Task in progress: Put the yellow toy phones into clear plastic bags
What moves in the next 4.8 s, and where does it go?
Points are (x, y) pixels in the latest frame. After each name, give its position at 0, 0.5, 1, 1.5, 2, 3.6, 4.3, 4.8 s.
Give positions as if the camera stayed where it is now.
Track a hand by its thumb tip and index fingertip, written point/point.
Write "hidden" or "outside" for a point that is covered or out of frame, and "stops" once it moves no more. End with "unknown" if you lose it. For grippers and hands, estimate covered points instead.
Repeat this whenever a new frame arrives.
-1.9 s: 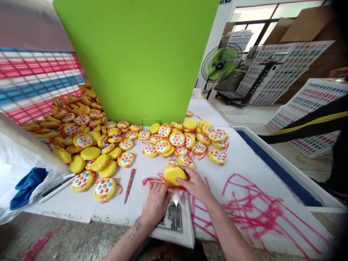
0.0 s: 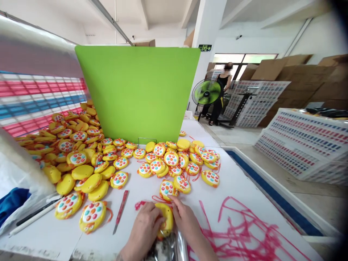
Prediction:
yellow toy phone: (164, 219) (164, 219) (164, 219) (163, 220) (164, 241) (172, 235) stops
clear plastic bag: (166, 241) (167, 237) (167, 236) (164, 233) (164, 238) (171, 233) (170, 237) (168, 239)
left hand: (161, 218)/(162, 223) (160, 217)/(161, 222) (160, 216)/(163, 220) (163, 215)/(163, 218) (156, 205)/(154, 195) (158, 209)/(161, 209) (161, 214)/(163, 214) (155, 218)/(155, 220)
right hand: (175, 205)/(168, 196) (173, 203)/(167, 196) (174, 203)/(167, 195) (174, 203)/(167, 194) (175, 200)/(171, 191) (221, 196)/(224, 191) (178, 210)/(176, 210) (187, 216)/(181, 216)

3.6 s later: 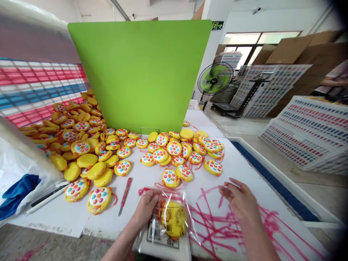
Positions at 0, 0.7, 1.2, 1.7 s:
yellow toy phone: (174, 218) (174, 220) (173, 220) (187, 205)
clear plastic bag: (173, 217) (172, 220) (170, 222) (184, 206)
left hand: (161, 195)/(163, 195) (163, 200)/(165, 200) (157, 203)/(157, 205) (165, 200)/(163, 195)
right hand: (224, 184)/(226, 180) (180, 197)/(178, 196) (189, 202)/(182, 202) (201, 189)/(196, 188)

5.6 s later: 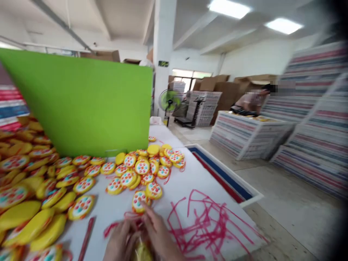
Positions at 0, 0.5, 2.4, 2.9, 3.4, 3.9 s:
clear plastic bag: (140, 243) (139, 255) (145, 251) (143, 252) (142, 250) (143, 248)
right hand: (145, 216)/(141, 202) (149, 212)/(147, 198) unknown

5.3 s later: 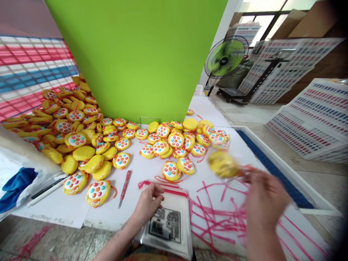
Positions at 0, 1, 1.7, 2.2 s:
yellow toy phone: (186, 165) (190, 169) (174, 188) (171, 199)
left hand: (162, 197)/(162, 192) (169, 199)/(168, 198) stops
right hand: (249, 175)/(246, 170) (188, 174)/(190, 163) (171, 175)/(169, 175) (198, 173)/(193, 170)

